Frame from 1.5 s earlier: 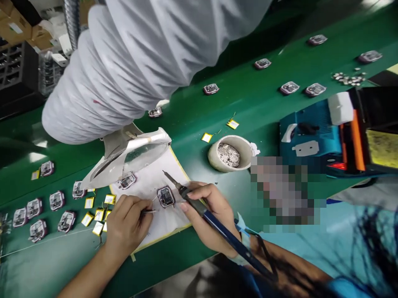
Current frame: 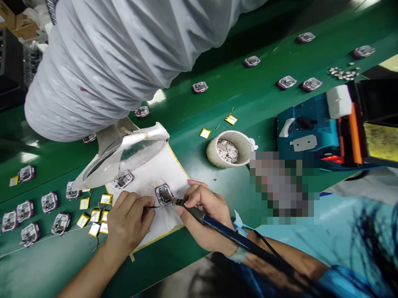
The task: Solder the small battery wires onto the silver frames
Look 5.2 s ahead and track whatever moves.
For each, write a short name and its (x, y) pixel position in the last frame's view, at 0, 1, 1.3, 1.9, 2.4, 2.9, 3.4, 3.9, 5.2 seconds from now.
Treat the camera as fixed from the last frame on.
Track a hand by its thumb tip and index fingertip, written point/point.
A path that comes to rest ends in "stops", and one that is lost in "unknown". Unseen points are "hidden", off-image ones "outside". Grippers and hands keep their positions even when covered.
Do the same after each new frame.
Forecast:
blue soldering iron: (218, 226) (228, 234) (228, 236) (222, 225) (219, 225) (220, 228) stops
dark tweezers: (149, 208) (90, 207) (89, 211) (126, 209) (132, 210) (132, 206) (132, 205) (131, 204) (129, 202)
small yellow-edged battery: hidden (100, 209) (100, 208) (142, 204) hidden hidden hidden hidden hidden
thin solder wire: (68, 238) hidden hidden hidden (52, 257) stops
left hand: (148, 199)/(154, 203) (107, 203)/(103, 198) (107, 209)/(102, 209) (128, 201)/(142, 193) (151, 200)/(154, 197) (152, 196)/(154, 195) (152, 194)/(156, 196) (152, 195)/(153, 195) (152, 194)/(152, 192)
right hand: (179, 204)/(191, 210) (187, 204)/(197, 212) (187, 206)/(200, 214) (185, 200)/(196, 208) stops

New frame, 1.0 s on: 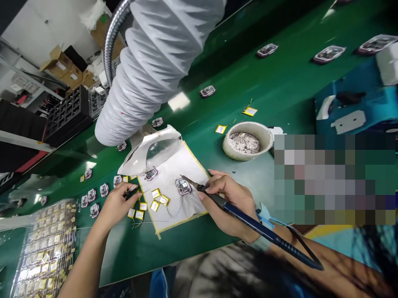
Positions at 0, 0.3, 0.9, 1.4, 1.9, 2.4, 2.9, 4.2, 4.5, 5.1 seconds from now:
blue soldering iron: (239, 215) (237, 215) (233, 206) (230, 206) stops
dark tweezers: (129, 194) (129, 196) (152, 191) (157, 193) (157, 191) (157, 190) (157, 189) stops
small yellow-edged battery: (136, 195) (136, 194) (163, 187) hidden hidden hidden hidden hidden hidden hidden
left hand: (141, 191)/(138, 189) (141, 195)/(137, 197) (154, 186)/(164, 180) (172, 188)/(173, 185) (173, 185)/(174, 183) (173, 183)/(175, 184) (173, 184)/(173, 184) (173, 183)/(173, 181) (172, 183)/(172, 182) (173, 182)/(175, 180)

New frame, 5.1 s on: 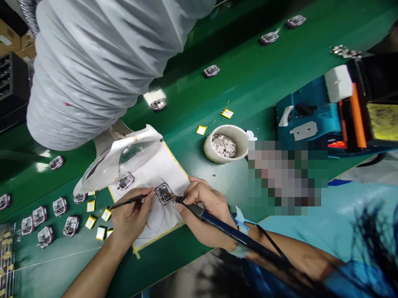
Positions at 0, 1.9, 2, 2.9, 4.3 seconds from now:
dark tweezers: (129, 201) (62, 205) (106, 223) (140, 218) (150, 210)
silver frame: (57, 162) (64, 194) (109, 208) (164, 193) (164, 193)
thin solder wire: (59, 259) hidden hidden (49, 260) (70, 244)
left hand: (152, 192)/(154, 191) (70, 196)/(69, 193) (112, 211)/(109, 204) (142, 209)/(145, 210) (147, 202)/(152, 205)

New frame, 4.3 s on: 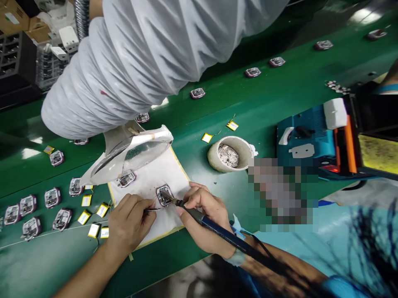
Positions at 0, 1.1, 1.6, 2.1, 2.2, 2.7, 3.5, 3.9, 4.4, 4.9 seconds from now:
blue soldering iron: (211, 226) (222, 230) (223, 228) (219, 228) stops
dark tweezers: (150, 210) (85, 214) (131, 201) (123, 211) (133, 209) (134, 207) (134, 210) (134, 206) stops
small yellow-edged battery: hidden (92, 209) (143, 205) (148, 203) hidden hidden hidden hidden hidden hidden
thin solder wire: (65, 237) hidden (46, 246) stops
left hand: (148, 201)/(153, 204) (96, 208)/(94, 205) (144, 195)/(142, 190) (147, 197)/(149, 193) (152, 200)/(155, 196) (153, 196)/(158, 194) (155, 199)/(156, 197) (153, 195)/(156, 194) stops
right hand: (180, 205)/(188, 211) (184, 204)/(194, 211) (186, 202)/(197, 208) (183, 204)/(195, 210) (183, 204)/(195, 211) (181, 205)/(192, 211) stops

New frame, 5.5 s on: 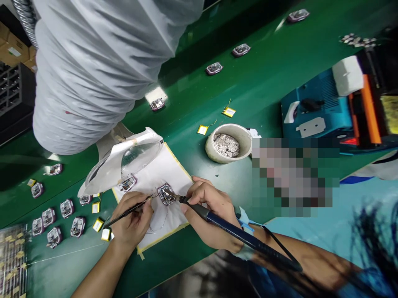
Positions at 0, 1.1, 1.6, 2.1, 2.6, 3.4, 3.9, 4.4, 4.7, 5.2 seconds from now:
blue soldering iron: (219, 222) (217, 225) (228, 217) (221, 226) (218, 226) hidden hidden (217, 218) (250, 235) (265, 228)
dark tweezers: (127, 213) (135, 209) (134, 208) (134, 204) (135, 204) (156, 221) (41, 177) (89, 214) (163, 195) (157, 234)
silver frame: (166, 195) (166, 195) (166, 195) (166, 195) (166, 195) (149, 217) (43, 188) stops
silver frame: (55, 169) (55, 169) (55, 169) (55, 169) (55, 169) (55, 169) (75, 196) (87, 213) (161, 198) (166, 197)
left hand: (148, 199)/(148, 197) (154, 196)/(156, 195) (152, 196)/(153, 195) (153, 194)/(153, 193) (153, 194)/(155, 193) (150, 222)/(152, 206) (53, 181)/(48, 178) (95, 209)/(97, 200) (166, 199)/(159, 198) (147, 228)/(155, 220)
right hand: (183, 201)/(192, 207) (181, 202)/(189, 207) (188, 194)/(198, 200) (180, 202)/(189, 208) (179, 202)/(188, 208) unknown

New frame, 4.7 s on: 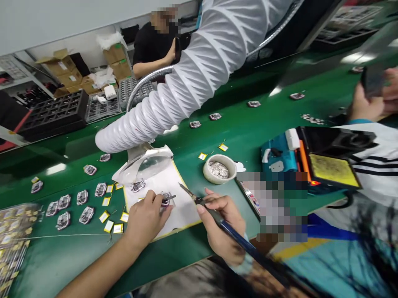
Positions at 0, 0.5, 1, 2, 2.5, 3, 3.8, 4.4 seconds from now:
blue soldering iron: (227, 228) (240, 228) (205, 217) (204, 219) (204, 221) (205, 221) (209, 222) (214, 224)
dark tweezers: (165, 199) (154, 234) (156, 213) (157, 210) (157, 211) (157, 210) (171, 261) (139, 204)
thin solder wire: (68, 236) (74, 233) (88, 225) (91, 222) (91, 221) (92, 220) (84, 229) (146, 259)
left hand: (168, 204)/(162, 201) (146, 227)/(155, 221) (153, 207)/(158, 204) (153, 203)/(158, 202) (154, 204)/(159, 202) (153, 203)/(158, 201) (163, 244)/(166, 236) (147, 201)/(148, 201)
right hand: (197, 202)/(204, 209) (210, 203)/(220, 206) (181, 203)/(188, 208) (180, 205)/(187, 208) (181, 207)/(187, 209) (181, 206)/(188, 209) (181, 206)/(188, 209) (184, 201)/(192, 206)

